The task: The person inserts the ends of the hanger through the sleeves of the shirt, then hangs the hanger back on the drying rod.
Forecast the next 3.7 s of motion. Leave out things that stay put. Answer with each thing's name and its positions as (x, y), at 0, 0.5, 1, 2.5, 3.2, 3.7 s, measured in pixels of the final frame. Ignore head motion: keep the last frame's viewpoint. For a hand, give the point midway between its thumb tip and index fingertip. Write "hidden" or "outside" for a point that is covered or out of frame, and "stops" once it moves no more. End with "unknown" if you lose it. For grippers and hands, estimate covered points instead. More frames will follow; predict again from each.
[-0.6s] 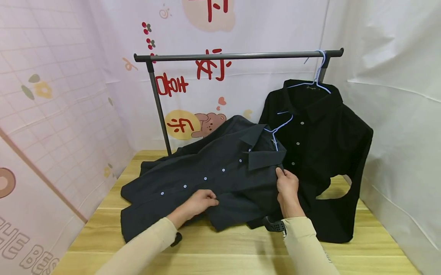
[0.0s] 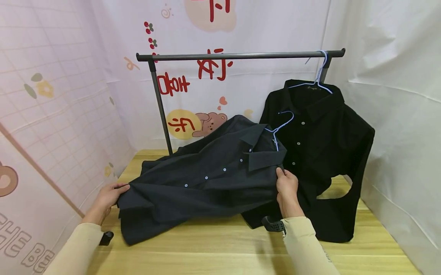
light blue wire hanger: (274, 133) (274, 131) (275, 133) (272, 130) (267, 131) (254, 110)
left hand: (131, 187) (127, 190) (143, 195) (161, 133) (164, 125) (164, 125)
right hand: (278, 171) (278, 170) (278, 169) (280, 167) (278, 167) (277, 150)

